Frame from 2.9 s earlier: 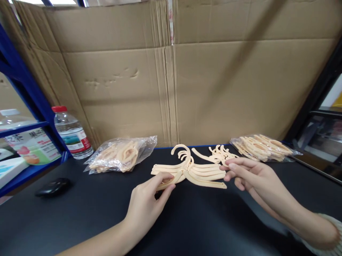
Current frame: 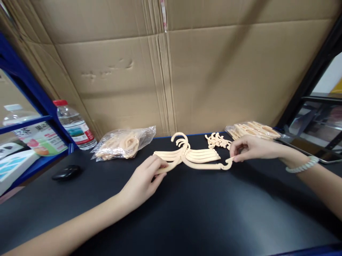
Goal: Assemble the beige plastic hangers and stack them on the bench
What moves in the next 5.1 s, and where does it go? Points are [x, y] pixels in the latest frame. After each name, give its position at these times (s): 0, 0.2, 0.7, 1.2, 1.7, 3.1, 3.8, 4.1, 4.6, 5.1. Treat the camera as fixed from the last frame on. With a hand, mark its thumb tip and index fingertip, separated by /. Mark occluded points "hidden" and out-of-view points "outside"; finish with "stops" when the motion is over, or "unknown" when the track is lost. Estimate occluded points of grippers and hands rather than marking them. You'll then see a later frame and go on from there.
beige plastic hanger: [183, 157] [183, 171] [185, 173] [181, 164] stops
small beige hook piece: [230, 161] [237, 171] [238, 172] [231, 163] [221, 153] stops
small beige hook piece: hidden hidden hidden hidden hidden hidden [231, 137] [240, 126] [226, 128] [232, 136]
left hand: [162, 172]/[168, 170] [163, 183]/[169, 185] [162, 182]/[168, 186] [170, 183]/[175, 162] [172, 170]/[174, 156] [158, 154]/[159, 149] [159, 149]/[159, 148] [159, 146]/[155, 145] [159, 157]/[154, 157] [161, 159]/[156, 160]
right hand: [232, 161]/[233, 160] [238, 171]/[238, 170] [239, 171]/[242, 171] [212, 184]/[197, 158] [217, 160]/[211, 149] [230, 147]/[229, 149] [229, 138]/[225, 139] [238, 123]/[236, 122] [230, 135]/[229, 136] [224, 146]/[225, 147]

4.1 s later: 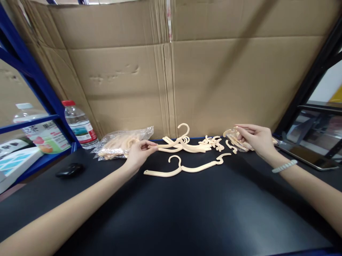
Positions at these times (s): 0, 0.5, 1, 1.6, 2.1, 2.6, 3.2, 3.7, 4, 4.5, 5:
beige plastic hanger: [181, 146] [180, 144] [184, 145] [183, 147] [183, 148] [182, 147] [182, 147] [174, 149] [180, 172] [183, 169] [182, 169]
small beige hook piece: [238, 132] [224, 132] [230, 139] [223, 146] [222, 147] [224, 144] [226, 143] [227, 147] [227, 162] stops
left hand: [160, 147]/[156, 146] [160, 158]/[155, 157] [162, 160]/[157, 161] [162, 161]/[156, 162] [162, 161]/[156, 163] [161, 162]/[157, 163] [163, 166]/[162, 164] [155, 165]/[155, 167] [153, 181]/[152, 187] [154, 174]/[157, 179] [157, 173]/[163, 173]
right hand: [236, 128]/[234, 127] [228, 139]/[227, 141] [222, 150]/[223, 150] [220, 153]/[223, 156] [220, 155]/[224, 157] [219, 154]/[223, 156] [219, 153]/[221, 152] [229, 145]/[227, 145] [228, 161]/[230, 160] [224, 159]/[224, 159] [224, 161]/[216, 158]

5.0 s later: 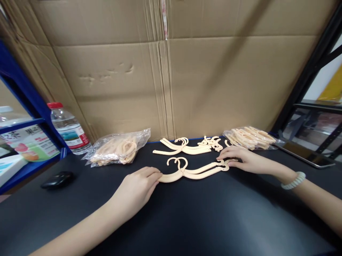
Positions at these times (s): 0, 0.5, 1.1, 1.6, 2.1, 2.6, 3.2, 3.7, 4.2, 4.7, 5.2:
beige plastic hanger: [182, 149] [182, 149] [182, 149] [182, 149] [182, 149] [181, 150] [179, 131] [179, 154] [179, 159] [180, 162] [182, 163]
small beige hook piece: [227, 143] [227, 143] [227, 143] [227, 143] [230, 146] [235, 142] [236, 134] [224, 142] [230, 149] [226, 150] [224, 152]
left hand: [156, 179]/[162, 178] [149, 178]/[163, 175] [153, 176]/[162, 176] [148, 170]/[160, 166] [149, 169]/[160, 166] [161, 153]/[166, 151] [163, 145]/[163, 145] [159, 174]/[166, 167] [159, 174]/[165, 171] stops
right hand: [225, 163]/[217, 160] [225, 163]/[223, 164] [227, 162]/[225, 163] [238, 143]/[234, 144] [232, 151]/[230, 153] [236, 141]/[232, 143] [245, 136]/[239, 132] [222, 156]/[226, 150] [223, 155]/[226, 155] [221, 158]/[219, 161] [220, 159]/[224, 162]

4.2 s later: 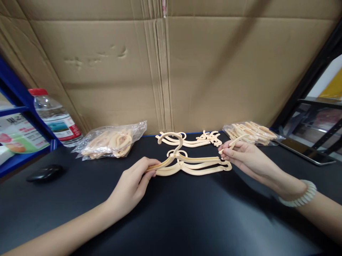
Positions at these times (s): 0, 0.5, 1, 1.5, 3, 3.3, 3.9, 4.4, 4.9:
beige plastic hanger: [176, 154] [176, 157] [179, 159] [179, 158] [179, 172] [180, 173] [180, 164] stops
small beige hook piece: [231, 145] [227, 145] [225, 147] [224, 147] [233, 170] [231, 169] [226, 160] [228, 159] [231, 159]
left hand: [153, 170]/[160, 166] [153, 171]/[160, 167] [154, 171]/[161, 168] [154, 171]/[162, 168] [146, 178]/[148, 184] [148, 181]/[153, 186] [146, 173]/[157, 171] [151, 175]/[160, 169] [152, 175]/[157, 176]
right hand: [223, 151]/[225, 151] [221, 154]/[219, 157] [220, 155]/[224, 159] [221, 156]/[225, 159] [232, 166]/[232, 164] [229, 168]/[230, 167] [225, 159]/[228, 160] [229, 155]/[227, 155] [229, 145]/[225, 144]

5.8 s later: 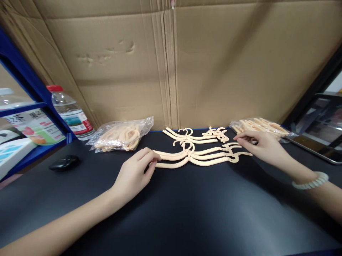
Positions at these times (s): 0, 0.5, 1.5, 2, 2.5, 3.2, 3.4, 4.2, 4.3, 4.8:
beige plastic hanger: [186, 139] [186, 139] [186, 139] [185, 137] [186, 121] [184, 151] [183, 149] [183, 152] [183, 153] [182, 150]
small beige hook piece: hidden hidden hidden [224, 135] [242, 116] [228, 132] [235, 134] [228, 141] [228, 141] [232, 138]
left hand: [155, 160]/[159, 162] [151, 158]/[157, 156] [159, 146]/[166, 142] [173, 138]/[173, 135] [170, 129]/[170, 129] [168, 166]/[173, 161] stops
right hand: [237, 139]/[235, 142] [241, 137]/[237, 139] [226, 138]/[222, 139] [225, 139]/[221, 140] [242, 116]/[238, 118] [228, 145]/[231, 139] [227, 146]/[228, 147] [227, 150]/[231, 155] [227, 151]/[230, 155] [224, 150]/[228, 152]

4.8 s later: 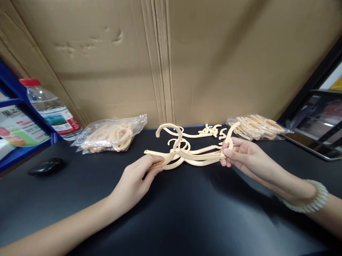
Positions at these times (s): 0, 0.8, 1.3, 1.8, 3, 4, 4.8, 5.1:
beige plastic hanger: [176, 151] [171, 142] [177, 148] [185, 164] [184, 157] stops
small beige hook piece: [229, 137] [235, 138] [240, 142] [238, 160] [234, 154] [236, 152] stops
left hand: [160, 167]/[165, 163] [159, 166]/[163, 158] [158, 168]/[166, 163] [161, 176]/[167, 178] [156, 171]/[167, 165] [158, 179]/[162, 183] [160, 177]/[169, 174] [155, 162]/[162, 159]
right hand: [221, 150]/[225, 152] [223, 147]/[227, 148] [237, 142]/[236, 142] [235, 161]/[238, 160] [234, 152]/[235, 153] [239, 130]/[236, 132] [237, 132]/[233, 134] [234, 130]/[230, 132]

